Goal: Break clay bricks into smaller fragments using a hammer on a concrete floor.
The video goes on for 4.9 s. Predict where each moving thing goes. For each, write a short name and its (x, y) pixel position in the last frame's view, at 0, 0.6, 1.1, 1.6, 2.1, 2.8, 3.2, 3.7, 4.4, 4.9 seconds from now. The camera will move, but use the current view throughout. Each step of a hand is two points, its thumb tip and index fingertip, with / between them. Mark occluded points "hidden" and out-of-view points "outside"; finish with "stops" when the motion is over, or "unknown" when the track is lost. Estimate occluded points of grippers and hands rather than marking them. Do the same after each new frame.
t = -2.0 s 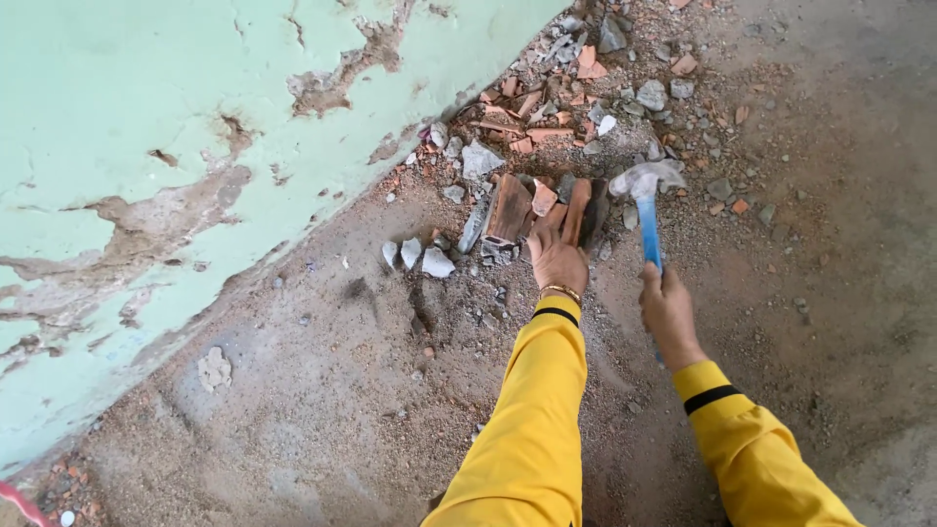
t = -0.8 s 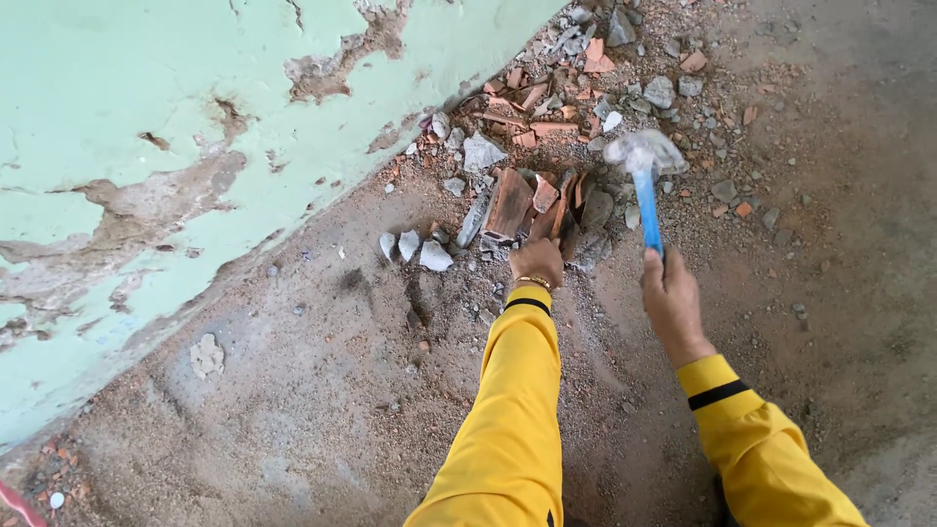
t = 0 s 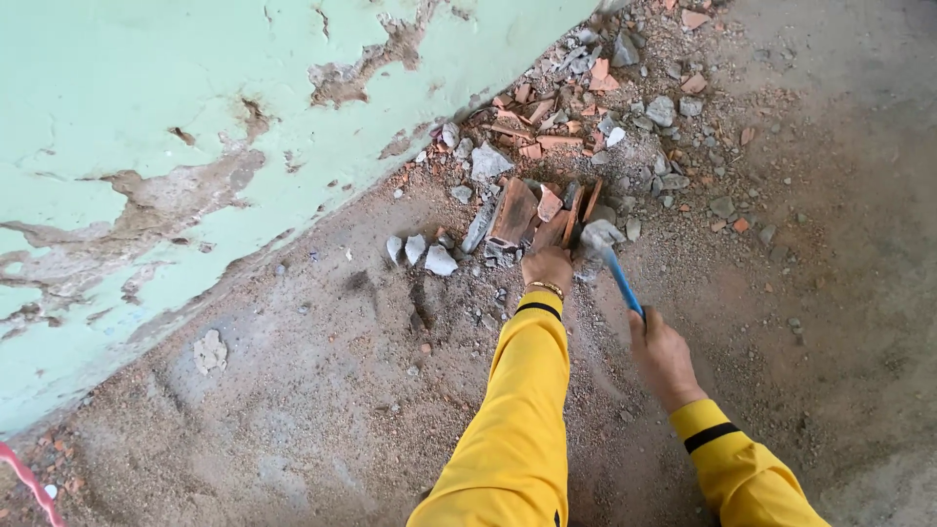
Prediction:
claw hammer with blue handle: (618, 272) (623, 277) (630, 265) (609, 244) (574, 235) (634, 171) (595, 209) (632, 128) (604, 182) (614, 212)
long clay brick slab: (577, 214) (576, 219) (576, 205) (520, 205) (527, 209) stops
left hand: (566, 255)/(558, 267) (558, 257)/(554, 263) (569, 225)/(561, 225) (519, 233)/(510, 250) (534, 244)/(525, 260) (514, 270)/(503, 265) (504, 262)/(501, 261) (506, 263)/(503, 268) (506, 261)/(502, 267) (514, 255)/(504, 264)
right hand: (632, 315)/(642, 316) (639, 314)/(648, 318) (637, 302)/(629, 311) (616, 276)/(608, 287) (588, 266)/(597, 275) (632, 218)/(630, 234) (601, 245)/(614, 251) (624, 191)/(624, 201) (608, 232)/(610, 247) (622, 253)/(631, 261)

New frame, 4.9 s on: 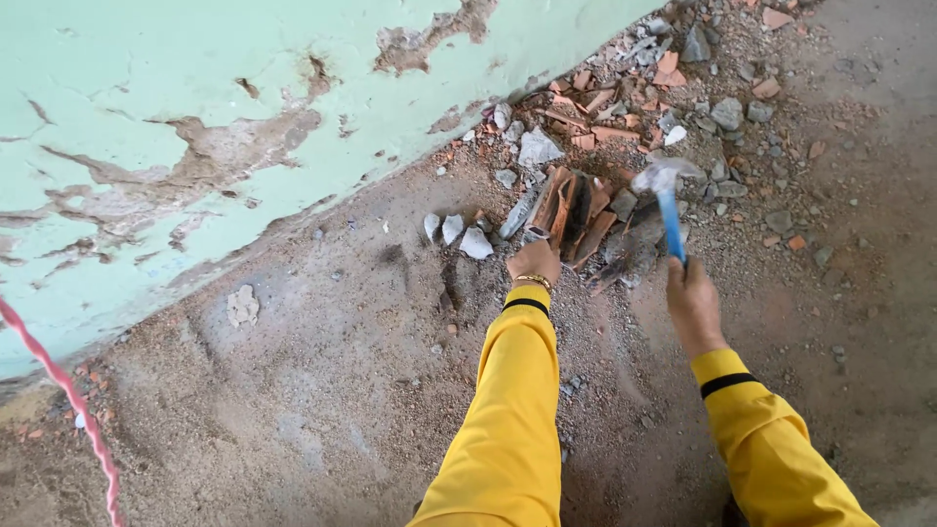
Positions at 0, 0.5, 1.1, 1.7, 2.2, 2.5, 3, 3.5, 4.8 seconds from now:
claw hammer with blue handle: (669, 220) (702, 214) (690, 237) (679, 249) (670, 261) (705, 239) (656, 305) (708, 263) (665, 204)
left hand: (556, 252)/(544, 259) (549, 257)/(546, 266) (639, 296)/(639, 287) (593, 290)/(592, 286) (578, 295)/(578, 290) (621, 257)/(606, 249) (597, 296)/(587, 294) (617, 301)/(606, 291) (599, 301)/(596, 291)
right hand: (672, 263)/(678, 272) (701, 250)/(694, 264) (695, 268)/(698, 288) (679, 284)/(688, 296) (673, 298)/(675, 314) (701, 277)/(699, 294) (653, 345)/(660, 352) (692, 305)/(695, 312) (662, 247)/(673, 250)

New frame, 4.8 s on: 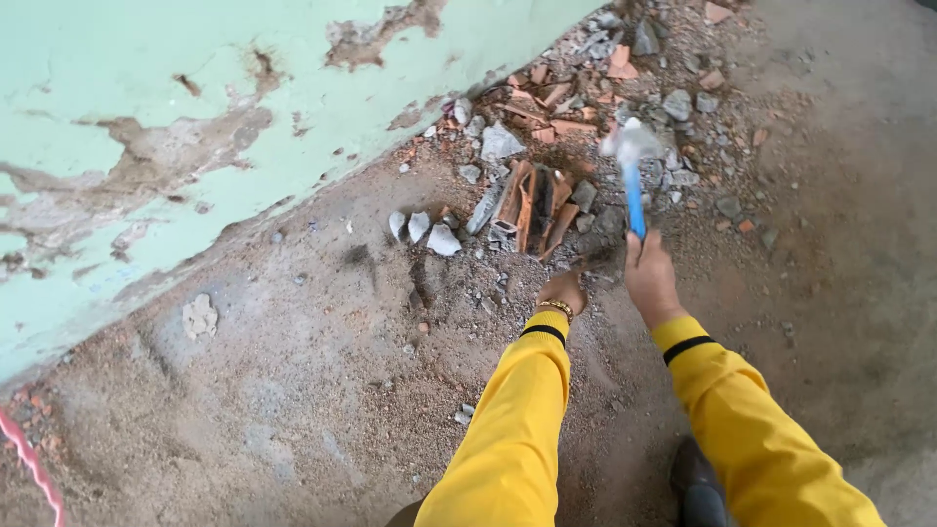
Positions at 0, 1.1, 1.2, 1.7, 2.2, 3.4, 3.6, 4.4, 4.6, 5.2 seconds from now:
claw hammer with blue handle: (634, 190) (601, 200) (586, 218) (652, 242) (694, 225) (663, 233) (679, 219) (707, 218) (664, 244) (658, 238)
long clay brick slab: (534, 206) (534, 206) (540, 208) (555, 207) (608, 202) (610, 215) stops
left hand: (575, 290)/(571, 279) (528, 248)/(510, 252) (532, 251)/(521, 253) (553, 242)/(533, 243) (605, 235)/(592, 228) (609, 244)/(597, 243) (609, 242)/(596, 243) (613, 241)/(594, 248) (600, 252)/(580, 257) (610, 252)/(589, 253)
right hand: (632, 233)/(643, 236) (613, 245)/(620, 255) (604, 257)/(616, 258) (654, 279)/(653, 291) (691, 270)/(687, 285) (668, 272)/(681, 276) (671, 270)/(682, 268) (700, 264)/(696, 270) (674, 280)/(676, 285) (662, 277)/(670, 285)

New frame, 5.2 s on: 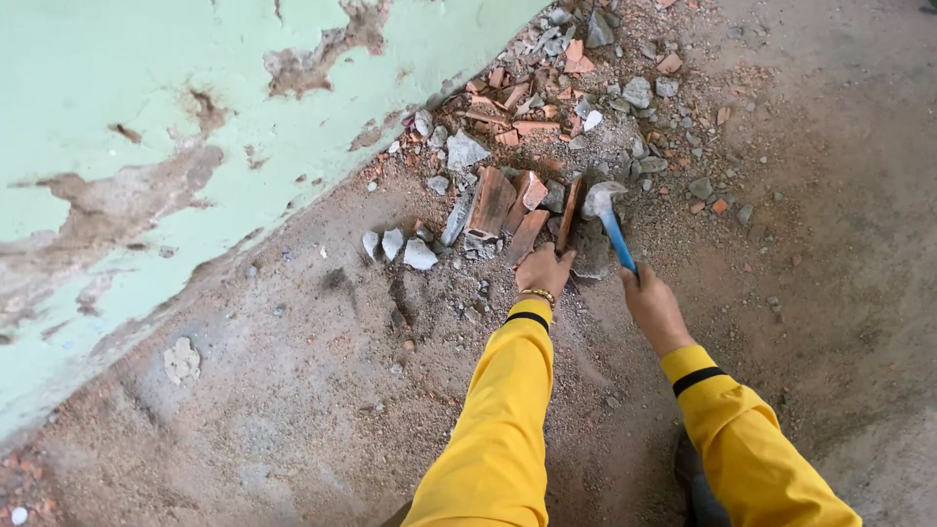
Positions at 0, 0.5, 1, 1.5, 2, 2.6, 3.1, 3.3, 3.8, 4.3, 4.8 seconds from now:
claw hammer with blue handle: (615, 236) (651, 220) (639, 221) (581, 228) (588, 241) (596, 231) (589, 235) (575, 248) (578, 247) (585, 244) (569, 254)
long clay brick slab: (570, 214) (606, 225) stops
left hand: (572, 254)/(553, 257) (593, 266)/(591, 258) (557, 252)/(544, 242) (514, 260)/(508, 250) (514, 266)/(508, 254) (512, 265)/(506, 254) (513, 265)/(507, 259) (511, 260)/(509, 259) (513, 263)/(512, 263) (522, 247)/(513, 261) (500, 223)/(507, 232)
right hand: (623, 274)/(632, 280) (655, 263)/(664, 260) (645, 265)/(646, 274) (594, 277)/(603, 280) (602, 289)/(614, 279) (605, 281)/(616, 267) (600, 284)/(610, 272) (594, 287)/(604, 277) (597, 285)/(608, 276) (597, 283)/(604, 286) (586, 290)/(596, 283)

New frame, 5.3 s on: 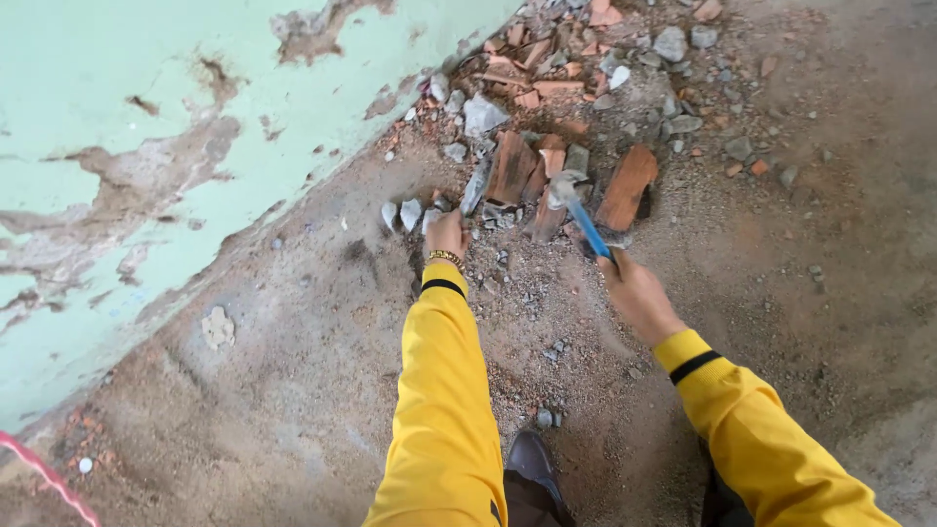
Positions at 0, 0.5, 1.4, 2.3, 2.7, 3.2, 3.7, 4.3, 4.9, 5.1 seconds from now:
claw hammer with blue handle: (584, 222) (586, 217) (568, 217) (547, 199) (558, 162) (546, 157) (559, 179) (548, 184) (543, 208) (615, 222)
left hand: (455, 211)/(457, 216) (458, 250)/(439, 201) (461, 234)/(458, 250) (492, 203)/(479, 199) (487, 198)/(478, 201) (484, 197)/(476, 202) (481, 197)/(472, 198) (478, 195)/(468, 195) (473, 195)/(453, 193) (472, 196)/(453, 199)
right hand: (600, 262)/(607, 260) (603, 260)/(606, 253) (587, 260)/(586, 254) (559, 235)/(567, 232) (569, 217)/(573, 204) (563, 215)/(570, 198) (573, 227)/(578, 231) (564, 233)/(571, 238) (559, 239)/(561, 254) (612, 248)/(614, 261)

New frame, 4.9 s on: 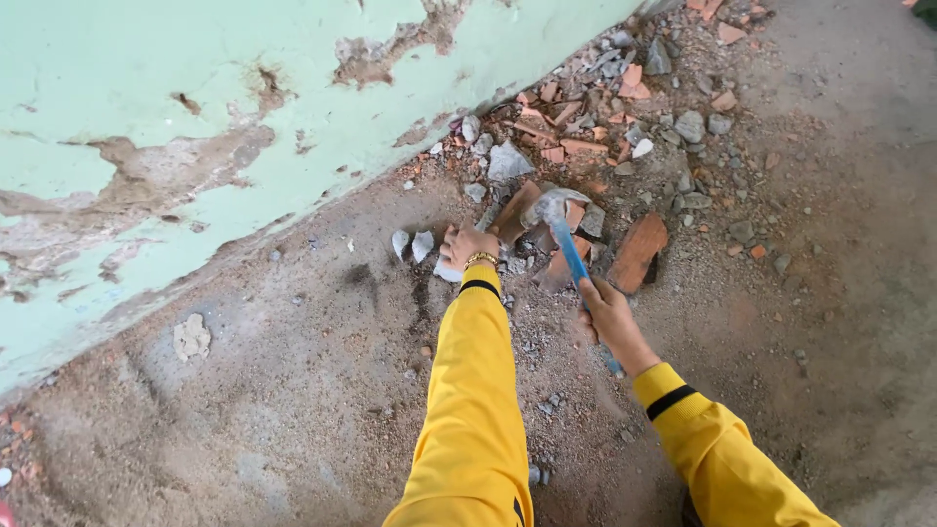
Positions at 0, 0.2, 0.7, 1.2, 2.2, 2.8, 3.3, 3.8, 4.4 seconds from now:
claw hammer with blue handle: (568, 250) (636, 273) (695, 274) (688, 275) (671, 269) (661, 274) (659, 269) (654, 256) (650, 271)
left hand: (494, 229)/(473, 225) (492, 230)/(472, 230) (506, 247)/(492, 240) (597, 284)/(580, 278) (584, 242)/(569, 251) (579, 260)/(580, 240) (578, 256)/(581, 237) (577, 259)/(582, 235) (577, 251)/(580, 235)
right hand: (581, 281)/(579, 297) (630, 297)/(631, 309) (686, 302)/(683, 307) (679, 301)/(681, 298) (669, 312)/(677, 305) (660, 310)/(664, 307) (660, 307)/(670, 297) (658, 294)/(666, 290) (660, 305)/(668, 302)

